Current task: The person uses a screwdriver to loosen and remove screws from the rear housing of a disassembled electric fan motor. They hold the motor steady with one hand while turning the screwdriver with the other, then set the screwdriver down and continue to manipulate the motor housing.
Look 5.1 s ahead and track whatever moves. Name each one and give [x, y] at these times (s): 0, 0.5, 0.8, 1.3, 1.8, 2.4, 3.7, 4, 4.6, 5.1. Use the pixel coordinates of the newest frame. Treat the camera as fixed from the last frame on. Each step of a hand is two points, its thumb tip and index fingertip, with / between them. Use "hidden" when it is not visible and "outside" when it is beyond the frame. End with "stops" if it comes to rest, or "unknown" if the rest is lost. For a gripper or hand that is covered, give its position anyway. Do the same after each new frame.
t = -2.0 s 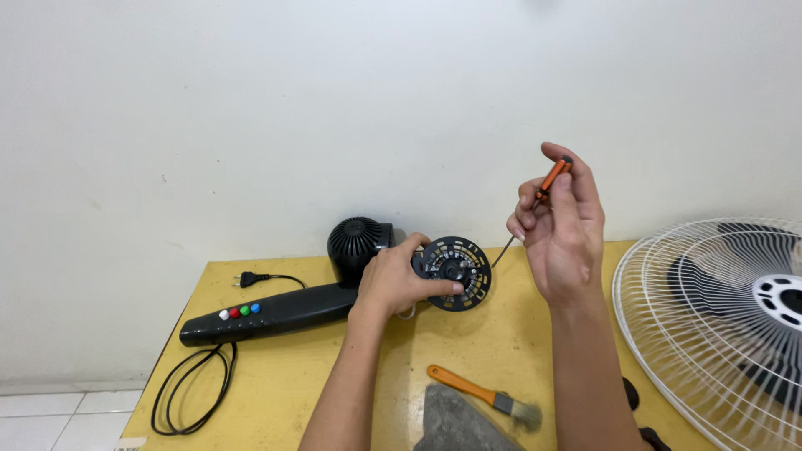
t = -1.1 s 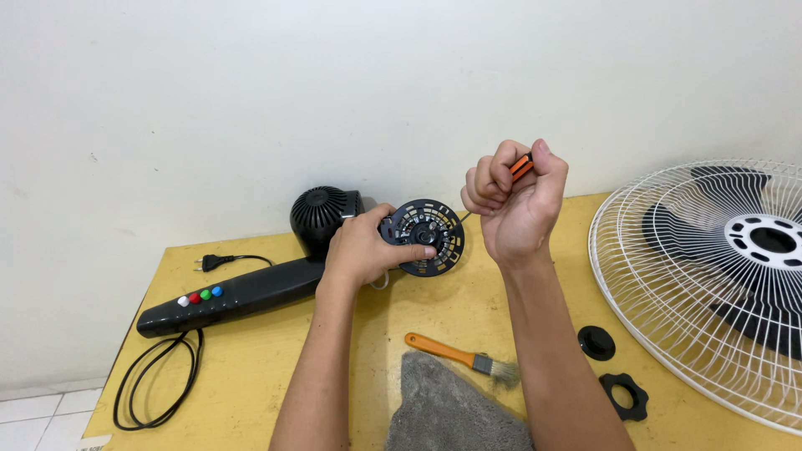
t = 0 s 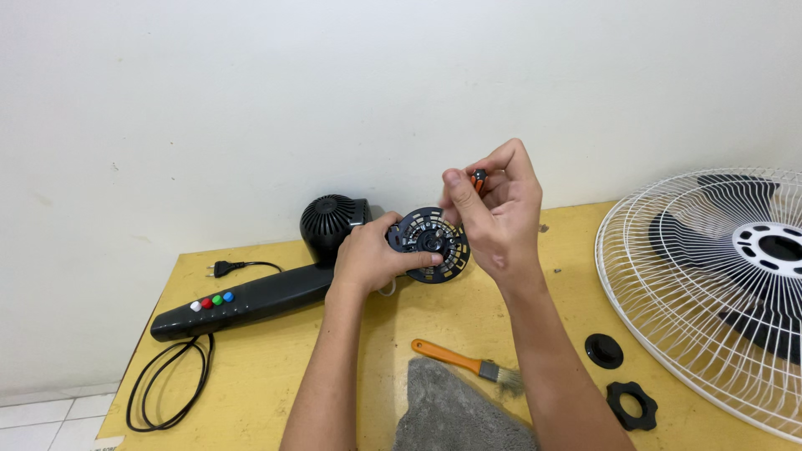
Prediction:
orange-handled screwdriver: [472, 190] [493, 184] [470, 183] [470, 183] [466, 180] [482, 184] [565, 257] [528, 224] [481, 219] [486, 215]
black fan stand with motor: [313, 283] [315, 282] [316, 282] [315, 281] [316, 281] [314, 281] [327, 275] stops
left hand: [440, 264]/[405, 237] [440, 262]/[407, 234] [441, 263]/[407, 234] [441, 262]/[406, 231] [441, 262]/[407, 233] [441, 261]/[406, 231] [451, 268]/[417, 228] [451, 264]/[415, 225] [462, 260]/[427, 226] [468, 258]/[432, 220]
right hand: [452, 170]/[471, 171] [480, 154]/[475, 150] [462, 171]/[466, 146] [473, 167]/[477, 149] [466, 173]/[465, 150] [464, 167]/[495, 167] [540, 263]/[543, 265] [471, 225]/[472, 227] [453, 241]/[436, 228] [443, 238]/[433, 219]

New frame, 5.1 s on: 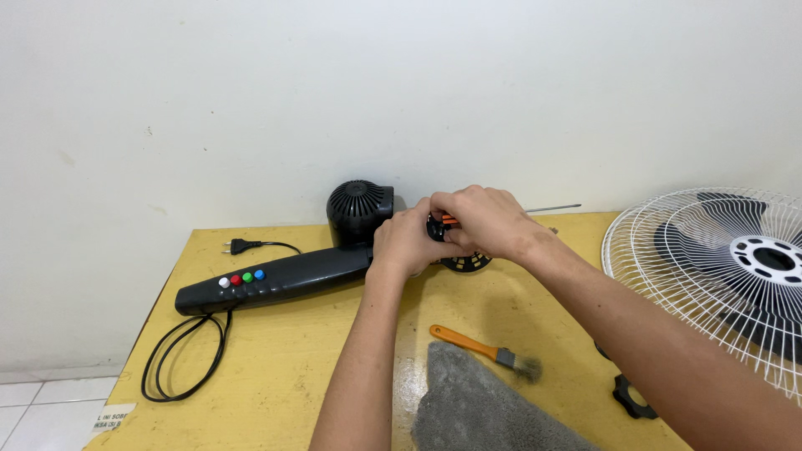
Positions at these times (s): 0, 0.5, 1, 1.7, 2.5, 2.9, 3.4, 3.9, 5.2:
orange-handled screwdriver: [495, 217] [476, 151] [482, 198] [489, 199] [485, 236] [489, 249] [488, 246] [466, 224] [483, 215]
left hand: [474, 258]/[440, 219] [467, 255]/[430, 220] [464, 255]/[425, 222] [463, 254]/[424, 220] [461, 253]/[424, 217] [459, 251]/[422, 216] [458, 249]/[420, 214] [455, 247]/[423, 219] [462, 252]/[424, 217]
right hand: [452, 237]/[443, 218] [465, 146]/[445, 129] [488, 182]/[479, 154] [496, 187]/[491, 158] [498, 246]/[493, 225] [499, 262]/[496, 244] [498, 258]/[495, 242] [449, 229]/[458, 212] [491, 208]/[486, 201]

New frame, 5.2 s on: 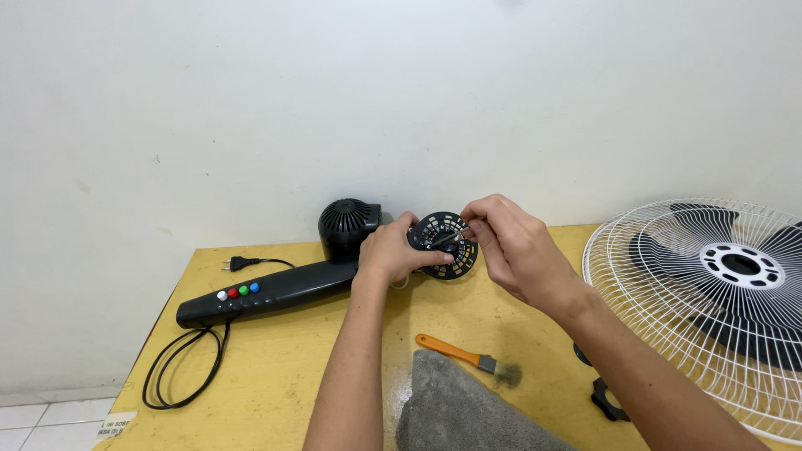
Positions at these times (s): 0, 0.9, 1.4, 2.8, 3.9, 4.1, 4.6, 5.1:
orange-handled screwdriver: [466, 229] [459, 233] [459, 229] [461, 223] [528, 250] [504, 271] [487, 267] [493, 252]
black fan stand with motor: [330, 277] [329, 277] [329, 276] [330, 277] [330, 280] [329, 282] [316, 294] [314, 316]
left hand: [453, 266]/[417, 234] [451, 266]/[416, 234] [452, 265]/[416, 233] [453, 266]/[416, 234] [445, 269]/[414, 229] [429, 263]/[402, 228] [369, 287]/[332, 266] [369, 296]/[325, 284]
right hand: [473, 223]/[468, 216] [482, 241]/[464, 224] [451, 238]/[479, 236] [454, 231]/[478, 227] [553, 260]/[536, 269] [520, 287]/[516, 280] [489, 286]/[486, 279] [499, 267]/[492, 261]

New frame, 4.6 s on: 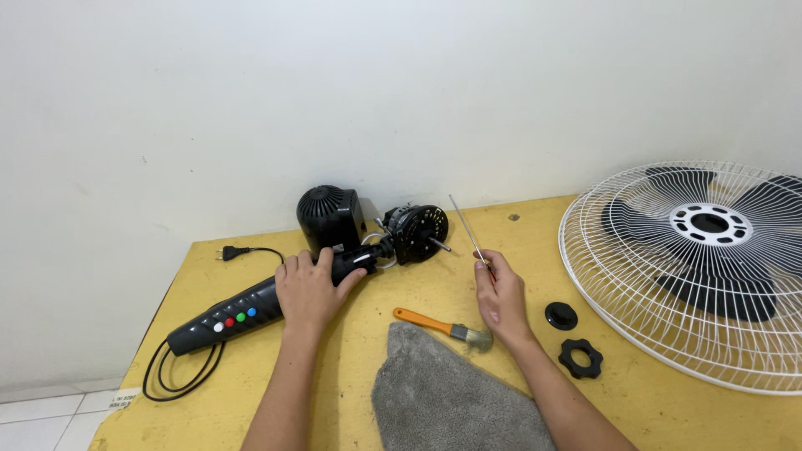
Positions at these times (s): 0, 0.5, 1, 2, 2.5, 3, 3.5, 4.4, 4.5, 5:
orange-handled screwdriver: [476, 244] [483, 230] [475, 238] [473, 263] [473, 263] [473, 254] [474, 252] [472, 261] stops
black fan stand with motor: [313, 281] [312, 301] stops
left hand: [363, 271]/[327, 254] [363, 279]/[321, 270] [398, 263]/[368, 232] [414, 253]/[399, 202] stops
right hand: [478, 262]/[477, 257] [490, 244]/[484, 239] [484, 250]/[482, 236] [485, 269]/[480, 261] [487, 268]/[482, 262] [488, 263]/[479, 252] [482, 258]/[483, 255] [478, 267]/[482, 266] [484, 269]/[486, 266] [487, 264]/[485, 260]

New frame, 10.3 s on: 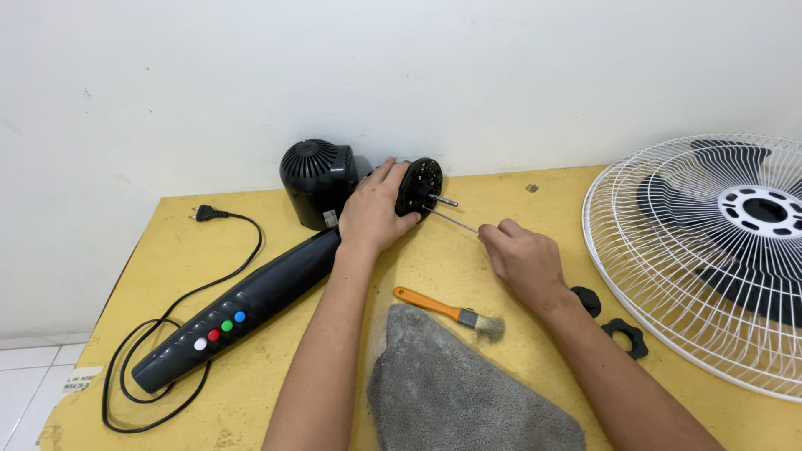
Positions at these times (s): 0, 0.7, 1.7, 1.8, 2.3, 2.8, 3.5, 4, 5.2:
right hand: [482, 241]/[483, 237] [481, 235]/[482, 238] [490, 238]/[490, 230] [488, 239]/[488, 229] [491, 241]/[495, 230] [490, 237]/[489, 228] [494, 239]/[493, 228] [497, 237]/[501, 229] [491, 241]/[498, 234]

